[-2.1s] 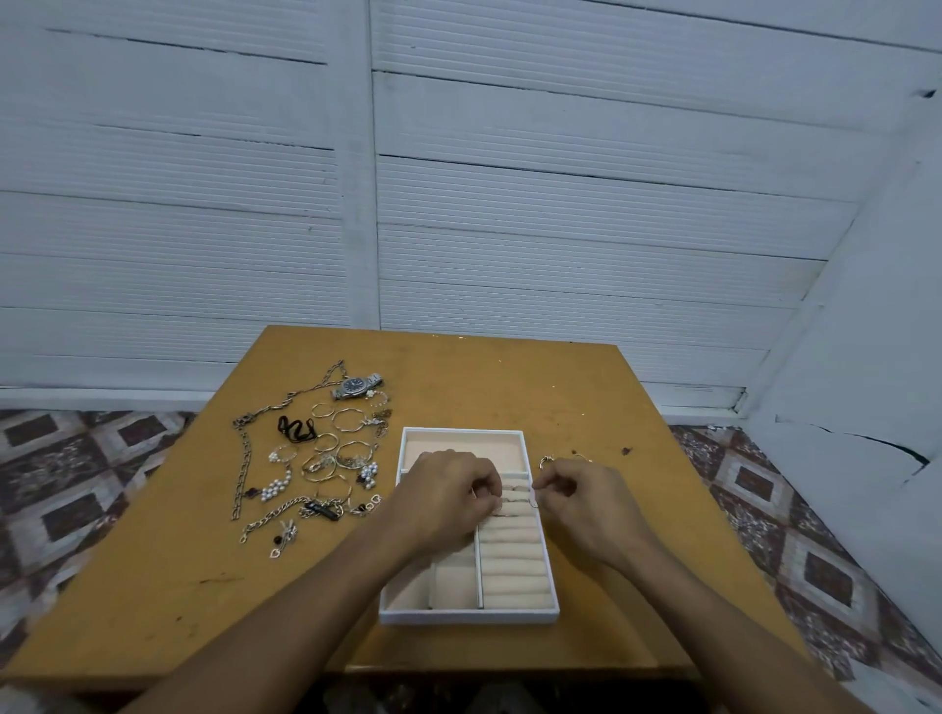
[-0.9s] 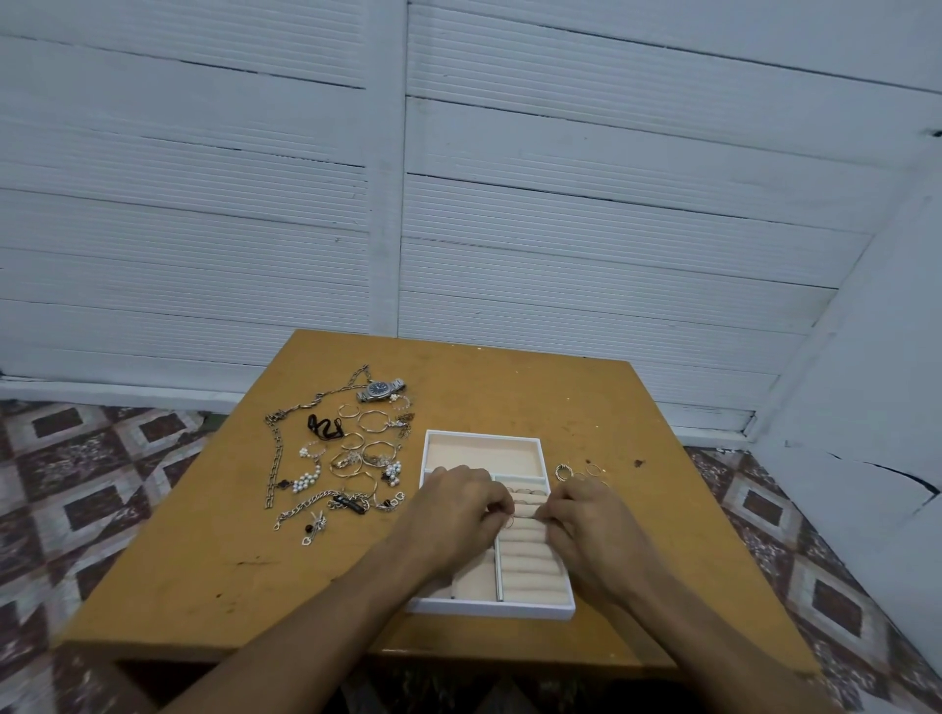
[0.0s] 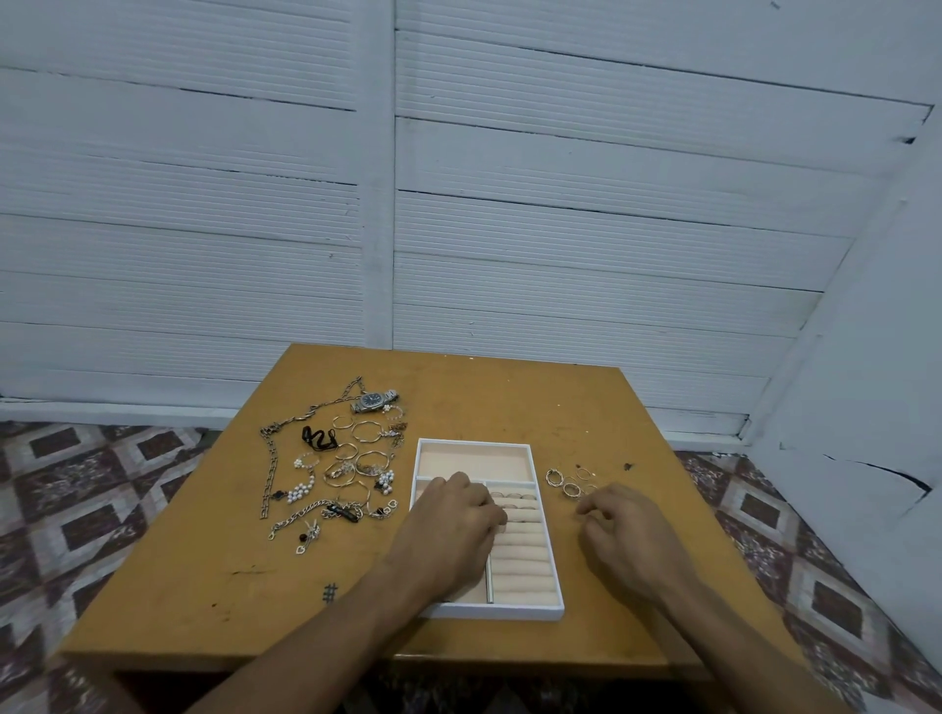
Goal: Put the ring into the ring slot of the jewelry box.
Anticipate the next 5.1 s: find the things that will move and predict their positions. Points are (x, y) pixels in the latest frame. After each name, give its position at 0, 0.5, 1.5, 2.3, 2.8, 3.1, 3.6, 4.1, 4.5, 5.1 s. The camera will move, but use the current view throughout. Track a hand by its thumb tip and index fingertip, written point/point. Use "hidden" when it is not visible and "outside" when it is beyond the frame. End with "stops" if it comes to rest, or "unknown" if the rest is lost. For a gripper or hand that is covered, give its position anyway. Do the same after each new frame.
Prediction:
thin wavy ring: hidden hidden hidden (593, 473) (533, 466) (520, 501) (516, 524) (511, 526) (507, 528) (501, 531)
thin wavy ring: hidden hidden (597, 493) (621, 500) (585, 515) (559, 517) (546, 523) (540, 526) (535, 525) (527, 527)
left hand: (494, 526)/(503, 524) (490, 539)/(508, 532) (583, 470)/(582, 464) (592, 469)/(590, 462) (539, 477)/(539, 476) (521, 503)/(524, 500) (522, 516)/(528, 508) (510, 515)/(534, 513) (507, 514)/(534, 508) (487, 498)/(501, 486)
right hand: (588, 513)/(576, 509) (597, 505)/(585, 498) (601, 487)/(607, 491) (633, 503)/(625, 500) (595, 513)/(587, 507) (574, 514)/(560, 511) (567, 522)/(550, 519) (554, 517)/(542, 519) (547, 518)/(537, 520) (542, 515)/(528, 516)

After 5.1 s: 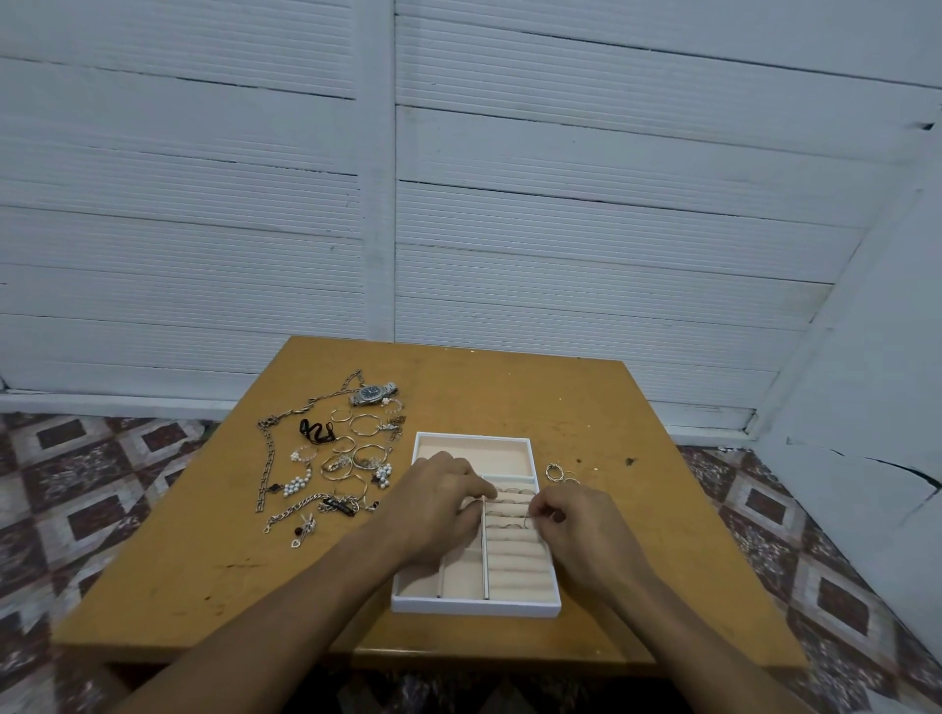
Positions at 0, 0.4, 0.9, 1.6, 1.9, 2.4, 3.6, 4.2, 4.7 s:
chunky silver ring: (555, 473) (555, 473) (555, 473) (558, 473) (558, 472) (555, 463) (501, 529) hidden hidden
chunky silver ring: (570, 481) (570, 481) (570, 481) (571, 480) (575, 479) (584, 479) (547, 512) (541, 515) (533, 529)
left hand: (484, 493)/(499, 481) (498, 487)/(512, 472) (506, 484)/(521, 472) (556, 464)/(547, 461) (558, 463)/(552, 456) (561, 455)/(556, 446) (510, 524)/(507, 511) (509, 522)/(509, 513) (505, 513)/(506, 504)
right hand: (540, 511)/(526, 511) (537, 518)/(522, 511) (547, 531)/(531, 523) (571, 478)/(573, 478) (574, 482)/(578, 481) (584, 477)/(585, 473) (561, 518)/(546, 506) (552, 520)/(540, 509) (540, 522)/(530, 516)

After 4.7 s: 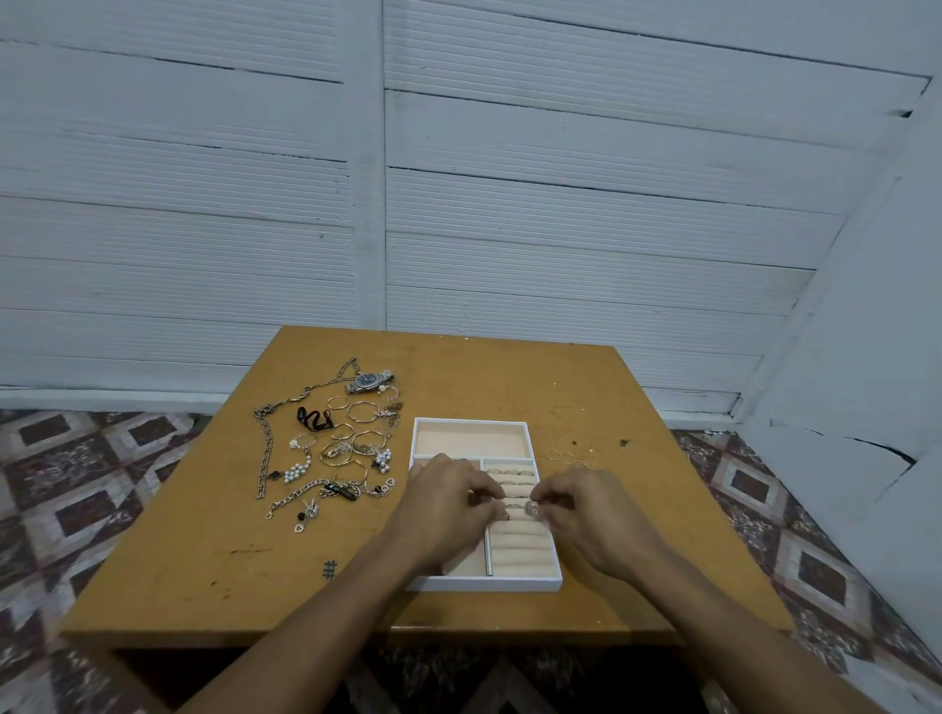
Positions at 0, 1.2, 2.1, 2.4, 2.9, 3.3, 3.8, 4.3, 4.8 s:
slim gold band ring: hidden (556, 454) (556, 454) (557, 454) (558, 455) (566, 454) (509, 497) (506, 522) (500, 529)
slim gold band ring: hidden hidden hidden hidden (576, 463) (582, 465) (551, 495) (532, 521) (529, 523)
left hand: (506, 493)/(506, 485) (491, 480)/(497, 476) (546, 451)/(545, 448) (557, 450)/(548, 437) (559, 451)/(552, 445) (570, 445)/(560, 440) (517, 489)/(507, 484) (513, 517)/(504, 509) (484, 528)/(500, 522)
right hand: (540, 501)/(530, 495) (533, 503)/(518, 494) (585, 480)/(580, 463) (578, 461)/(582, 450) (577, 463)/(582, 461) (591, 455)/(585, 462) (563, 493)/(550, 495) (546, 508)/(527, 513) (543, 513)/(523, 514)

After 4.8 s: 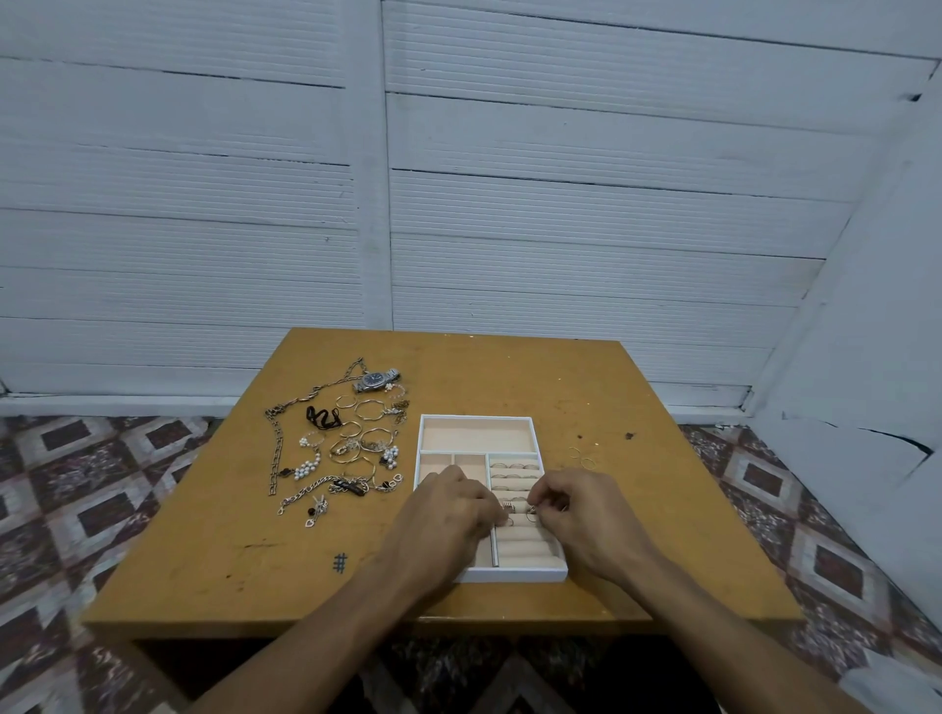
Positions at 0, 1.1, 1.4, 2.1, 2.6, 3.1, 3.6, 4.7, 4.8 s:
small thin ring: hidden hidden hidden hidden hidden hidden (578, 454) (513, 451) (509, 462)
small thin ring: hidden hidden hidden hidden hidden hidden (591, 461) (581, 494) (577, 495)
left hand: (490, 520)/(506, 515) (491, 515)/(510, 507) (485, 510)/(501, 502) (504, 501)/(512, 485) (538, 483)/(544, 470) (580, 447)/(572, 433) (576, 445)/(571, 439) (522, 448)/(524, 449) (517, 457)/(518, 456)
right hand: (547, 505)/(528, 506) (543, 505)/(530, 504) (543, 505)/(529, 504) (545, 534)/(529, 523) (563, 504)/(549, 483) (587, 458)/(590, 451) (587, 458)/(590, 459) (582, 489)/(581, 490) (578, 490)/(576, 492)

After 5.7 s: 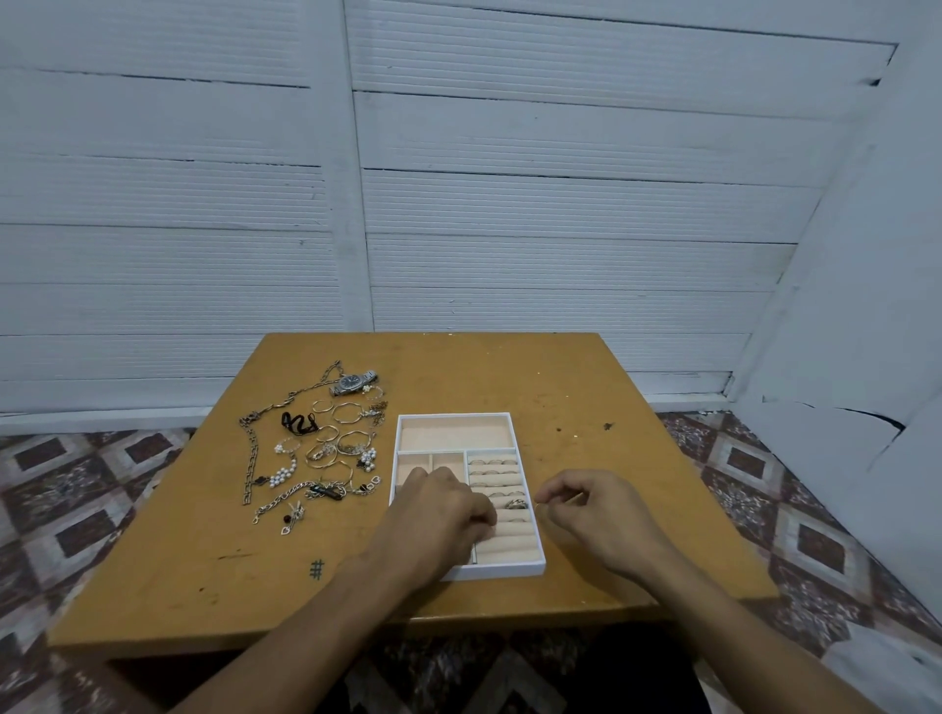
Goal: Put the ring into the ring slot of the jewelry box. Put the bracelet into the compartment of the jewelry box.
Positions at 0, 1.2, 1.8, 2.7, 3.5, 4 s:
small thin ring: (539, 505) (522, 516) (513, 527) stops
left hand: (497, 515)/(498, 506) (473, 525)/(496, 505) (464, 524)/(479, 497) (465, 520)/(482, 491) (453, 515)/(469, 488) (387, 465)/(401, 450)
right hand: (545, 503)/(534, 506) (533, 508)/(519, 515) (516, 513)/(505, 512) (518, 527)/(510, 524) (517, 518)/(500, 508) (428, 466)/(413, 455)

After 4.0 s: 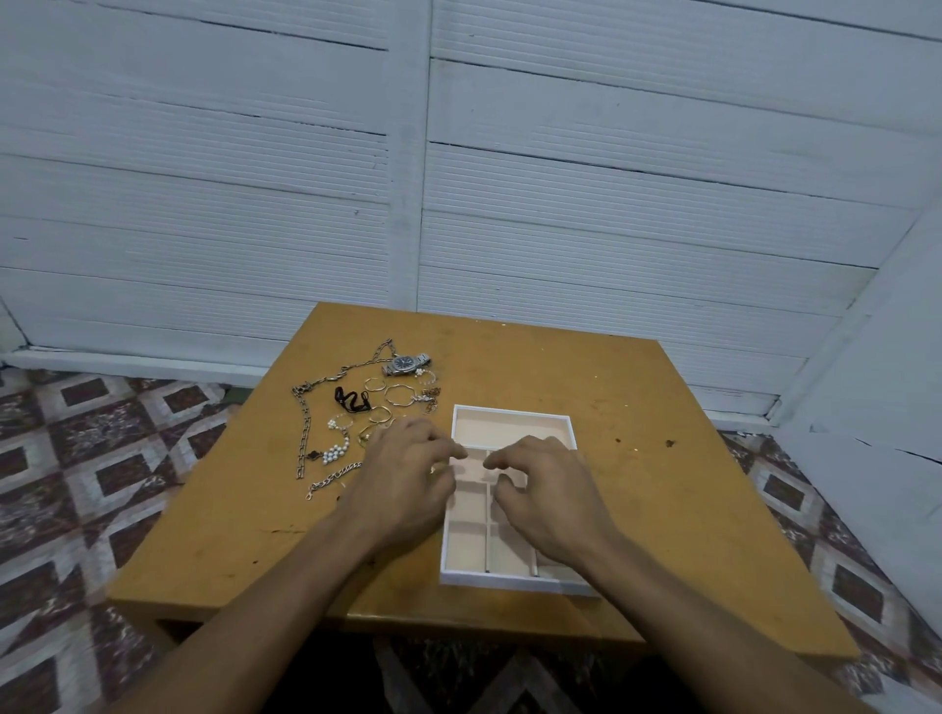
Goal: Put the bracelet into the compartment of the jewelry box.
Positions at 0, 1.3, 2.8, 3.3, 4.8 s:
thin open hoop bracelet: (374, 384) hidden (405, 375) (495, 414) (535, 438)
thin round hoop bracelet: (400, 395) (400, 392) (448, 388) (549, 430) (552, 439)
left hand: (448, 458)/(462, 444) (380, 374)/(378, 369) (397, 370)/(406, 366) (488, 396)/(500, 393) (528, 422)/(535, 426)
right hand: (494, 466)/(477, 452) (390, 397)/(399, 378) (469, 377)/(454, 374) (568, 420)/(551, 417) (565, 421)/(551, 422)

